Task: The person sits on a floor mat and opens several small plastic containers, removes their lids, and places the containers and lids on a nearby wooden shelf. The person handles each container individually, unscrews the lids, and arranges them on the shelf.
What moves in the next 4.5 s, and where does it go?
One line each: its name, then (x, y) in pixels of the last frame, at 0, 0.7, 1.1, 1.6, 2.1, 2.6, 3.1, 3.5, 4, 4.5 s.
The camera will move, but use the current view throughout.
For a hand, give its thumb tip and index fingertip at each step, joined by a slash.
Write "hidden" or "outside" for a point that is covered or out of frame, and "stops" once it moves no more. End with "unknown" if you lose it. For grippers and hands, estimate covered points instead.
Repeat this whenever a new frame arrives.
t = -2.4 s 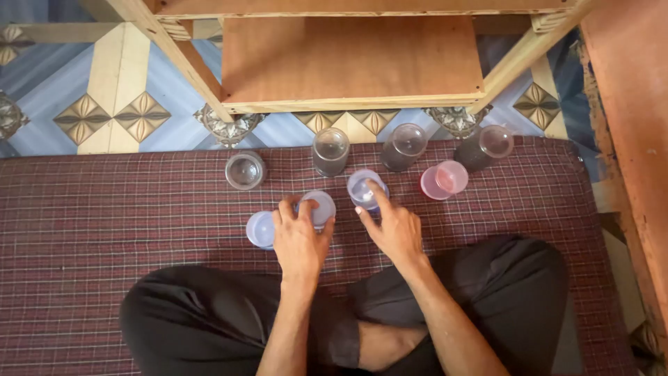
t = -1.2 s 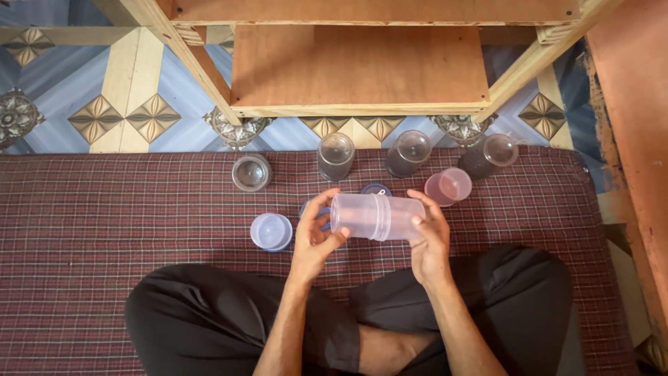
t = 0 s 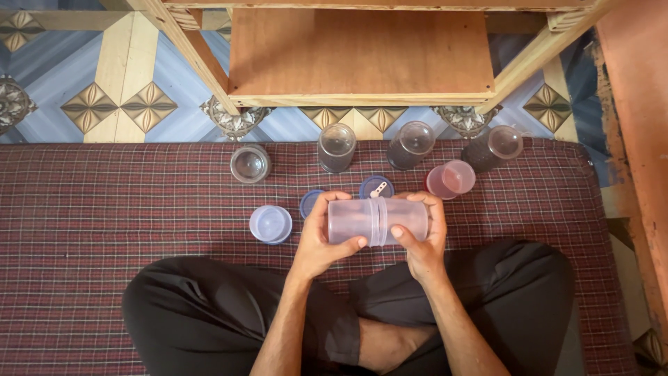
translucent plastic container: (353, 221) (351, 223) (352, 223) (352, 226) (351, 229) (350, 231) (350, 234) (348, 242) (351, 239) (355, 243)
translucent plastic container: (404, 221) (403, 223) (403, 223) (404, 227) (405, 230) (407, 230) (410, 233) (410, 240) (409, 236) (401, 235)
left hand: (365, 242)/(349, 200) (364, 243)/(349, 200) (364, 243)/(350, 202) (365, 247)/(353, 206) (369, 253)/(351, 208) (369, 251)/(352, 208) (368, 260)/(351, 210) (369, 269)/(349, 220) (373, 266)/(348, 216) (370, 268)/(357, 221)
right hand: (392, 228)/(410, 200) (392, 231)/(410, 201) (392, 231)/(410, 201) (390, 237)/(412, 203) (387, 246)/(410, 206) (390, 247)/(409, 205) (391, 253)/(413, 210) (387, 267)/(412, 221) (388, 258)/(410, 217) (383, 245)/(396, 213)

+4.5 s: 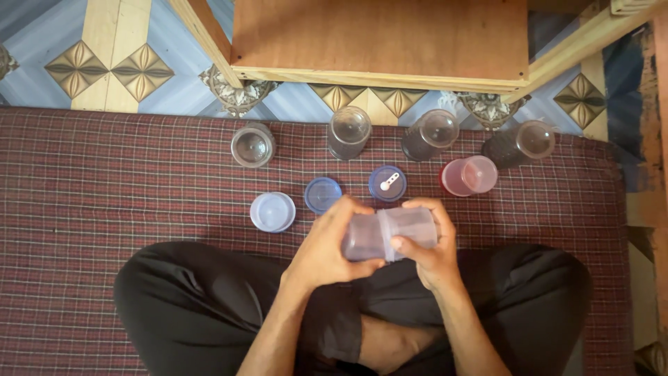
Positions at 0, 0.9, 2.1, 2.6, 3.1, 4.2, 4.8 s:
translucent plastic container: (364, 237) (353, 241) (360, 247) (352, 235) (363, 236) (358, 209) (346, 201)
translucent plastic container: (412, 231) (402, 232) (406, 239) (403, 231) (410, 229) (442, 202) (386, 225)
left hand: (378, 264)/(368, 214) (338, 232)/(352, 214) (335, 229)/(362, 222) (348, 230)/(338, 210) (359, 224)/(353, 211) (349, 231)/(340, 189) (359, 229)/(338, 176)
right hand: (393, 241)/(408, 206) (402, 223)/(392, 205) (418, 224)/(397, 210) (391, 232)/(407, 210) (438, 213)/(415, 209) (475, 202)/(445, 187) (370, 249)/(391, 195)

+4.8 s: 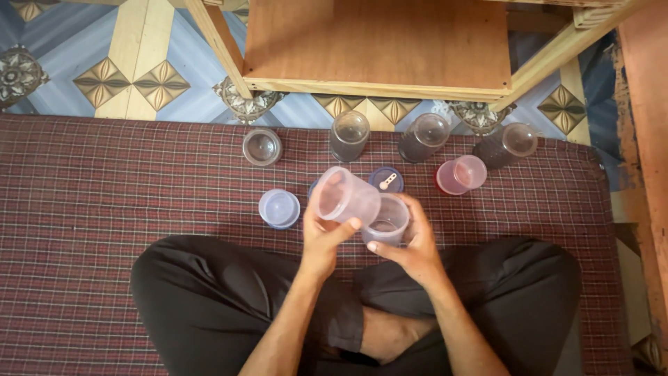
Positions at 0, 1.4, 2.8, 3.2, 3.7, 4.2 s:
translucent plastic container: (348, 198) (367, 212) (360, 217) (360, 217) hidden hidden
translucent plastic container: (385, 222) (367, 220) (360, 221) (360, 221) hidden hidden
translucent plastic container: (279, 208) (279, 208) (279, 208) (282, 205) (373, 213) (357, 217)
left hand: (359, 223)/(340, 178) (374, 241)/(353, 182) (363, 247)/(347, 191) (296, 212)/(284, 175) (365, 242)/(352, 197) (346, 246)/(341, 193)
right hand: (371, 245)/(389, 195) (355, 230)/(375, 188) (374, 250)/(403, 183) (380, 235)/(410, 179) (377, 233)/(409, 180) (352, 236)/(371, 193)

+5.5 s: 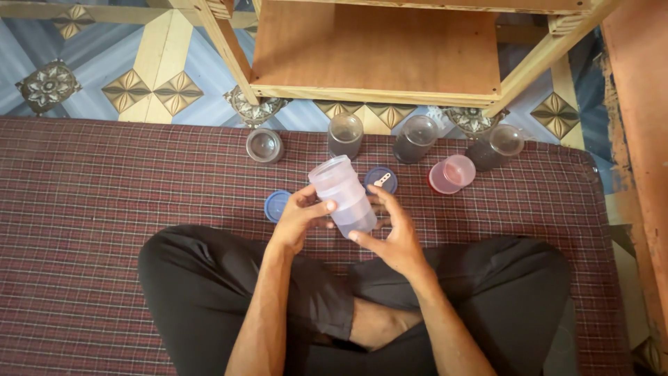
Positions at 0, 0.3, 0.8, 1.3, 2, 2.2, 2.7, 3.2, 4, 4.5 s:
translucent plastic container: (345, 200) (345, 209) (354, 217) (356, 221) (356, 219) (356, 218) hidden hidden hidden hidden
translucent plastic container: (354, 216) (361, 218) (371, 226) (369, 230) (371, 229) (371, 227) hidden hidden hidden hidden
translucent plastic container: (336, 182) (328, 198) (336, 206) (341, 209) (339, 208) (340, 207) (340, 203) (360, 206) hidden hidden
translucent plastic container: (454, 173) (454, 173) (454, 173) (454, 173) (454, 173) (454, 173) (454, 173) (454, 178) (355, 204) (364, 207)
left hand: (333, 203)/(336, 186) (326, 200)/(314, 162) (344, 213)/(338, 182) (332, 202)/(339, 184) (329, 195)/(337, 181) (335, 200)/(337, 179) (353, 217)/(338, 177) (369, 227)/(338, 170) (360, 224)/(332, 178) (367, 231)/(359, 182)
right hand: (353, 236)/(372, 187) (352, 237)/(362, 194) (366, 218)/(364, 203) (378, 208)/(362, 209) (373, 212)/(363, 207) (373, 211)/(363, 207) (405, 203)/(420, 183) (437, 183)/(472, 162) (390, 223)/(390, 195) (402, 203)/(399, 192)

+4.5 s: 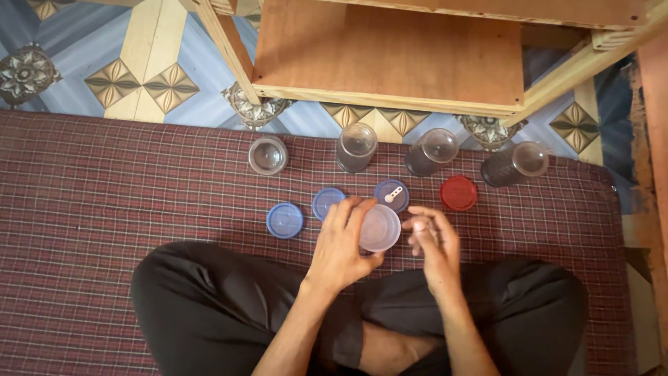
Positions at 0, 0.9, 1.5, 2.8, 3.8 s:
translucent plastic container: hidden hidden (405, 223) (371, 239) (365, 230)
translucent plastic container: (377, 228) (388, 228) (342, 198) hidden hidden
left hand: (379, 253)/(373, 200) (375, 257)/(374, 208) (369, 230)/(350, 185) (380, 267)/(374, 217) (369, 261)/(366, 211)
right hand: (417, 222)/(413, 208) (419, 207)/(406, 196) (414, 230)/(416, 197) (361, 244)/(373, 262) (389, 232)/(407, 252)

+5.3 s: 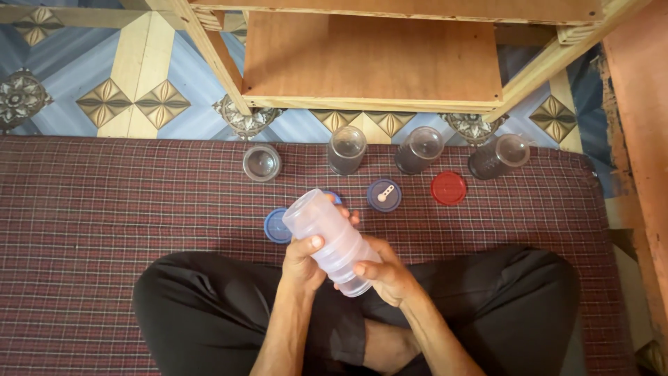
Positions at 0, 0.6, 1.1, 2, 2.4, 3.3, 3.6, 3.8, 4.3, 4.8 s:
translucent plastic container: (327, 236) (349, 252) (338, 244) (338, 254) (341, 256) (396, 208) (399, 205) (400, 206) (385, 263) (397, 298)
translucent plastic container: (311, 216) (338, 233) (327, 225) (323, 233) (270, 219) (308, 205) (291, 214) (282, 221) (281, 236) (281, 236)
translucent plastic container: (339, 255) (358, 270) (344, 259) (351, 273) (353, 274) (393, 228) (395, 226) (396, 226) (392, 283) (405, 309)
translucent plastic container: (351, 273) (366, 287) (349, 276) (361, 292) (364, 291) (390, 247) (392, 244) (393, 245) (400, 302) (412, 321)
left hand: (319, 241)/(332, 198) (334, 235)/(342, 191) (339, 214)/(326, 203) (322, 224)/(320, 205) (242, 204)/(250, 197) (317, 224)/(292, 200) (309, 227)/(267, 207) (294, 232)/(256, 210) (366, 263)/(371, 234) (377, 290)/(400, 267)
right hand: (361, 270)/(338, 252) (367, 280)/(339, 257) (333, 276)/(341, 240) (355, 278)/(329, 263) (355, 285)/(340, 256) (397, 229)/(380, 211) (399, 226)/(383, 209) (398, 226)/(383, 208) (390, 282)/(380, 262) (399, 300)/(380, 270)

